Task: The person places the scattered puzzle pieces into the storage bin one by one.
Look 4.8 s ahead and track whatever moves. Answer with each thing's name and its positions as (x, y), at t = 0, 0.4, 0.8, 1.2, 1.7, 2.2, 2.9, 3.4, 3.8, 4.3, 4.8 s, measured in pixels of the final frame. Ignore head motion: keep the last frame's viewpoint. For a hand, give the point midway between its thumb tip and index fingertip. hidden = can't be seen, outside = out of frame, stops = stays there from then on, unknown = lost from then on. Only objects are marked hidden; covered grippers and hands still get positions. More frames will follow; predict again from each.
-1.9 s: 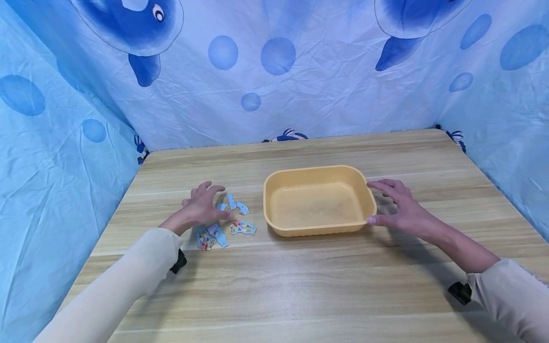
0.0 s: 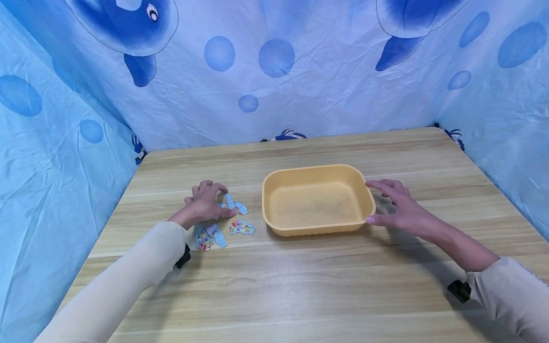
narrow light blue puzzle piece: (230, 201) (230, 201) (230, 201) (230, 202) (230, 203) (236, 194) (246, 190) (257, 187) (266, 184) (273, 182) (281, 180)
left hand: (224, 202) (225, 201) (225, 202) (225, 206) (225, 207) (229, 197) (241, 193) (253, 189) (262, 185) (270, 182) (277, 180)

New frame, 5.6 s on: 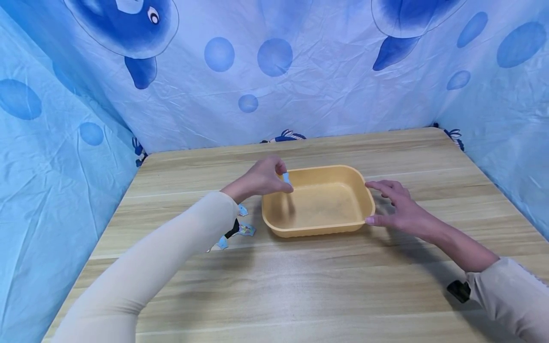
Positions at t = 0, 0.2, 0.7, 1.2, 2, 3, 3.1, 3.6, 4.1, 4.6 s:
narrow light blue puzzle piece: (286, 178) (289, 179) (293, 187) (291, 190) (292, 202) stops
left hand: (284, 183) (287, 184) (290, 191) (286, 193) (289, 189) (276, 171) (273, 169) (254, 170) (232, 175) (218, 184)

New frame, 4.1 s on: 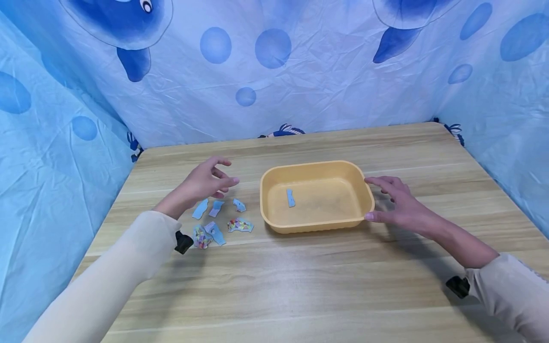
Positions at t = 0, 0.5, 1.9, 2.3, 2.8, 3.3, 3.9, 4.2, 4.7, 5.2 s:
left hand: (229, 171) (215, 180) (194, 197) (193, 204) (194, 210) stops

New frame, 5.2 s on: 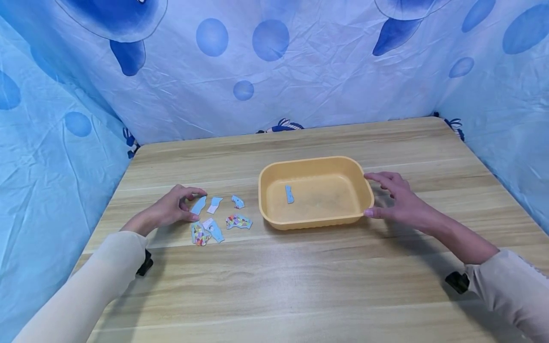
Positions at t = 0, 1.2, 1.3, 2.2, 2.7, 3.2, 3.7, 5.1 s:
wider tapered light blue puzzle piece: (198, 206) (198, 201) (198, 200) (203, 189) (209, 180) (217, 175) (230, 168) (258, 158)
left hand: (195, 206) (193, 201) (193, 200) (199, 188) (204, 181) (213, 176) (227, 168) (255, 158)

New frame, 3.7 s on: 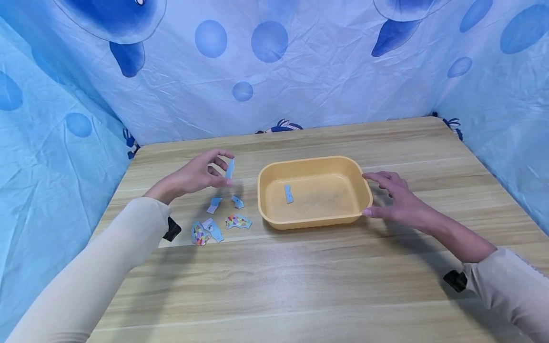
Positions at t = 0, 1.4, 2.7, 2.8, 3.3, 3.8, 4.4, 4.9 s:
wider tapered light blue puzzle piece: (230, 170) (258, 160) (288, 165) (290, 167) (295, 171) (299, 175) (306, 177) (309, 178)
left hand: (227, 169) (255, 160) (288, 167) (289, 169) (294, 172) (298, 177) (305, 178) (307, 180)

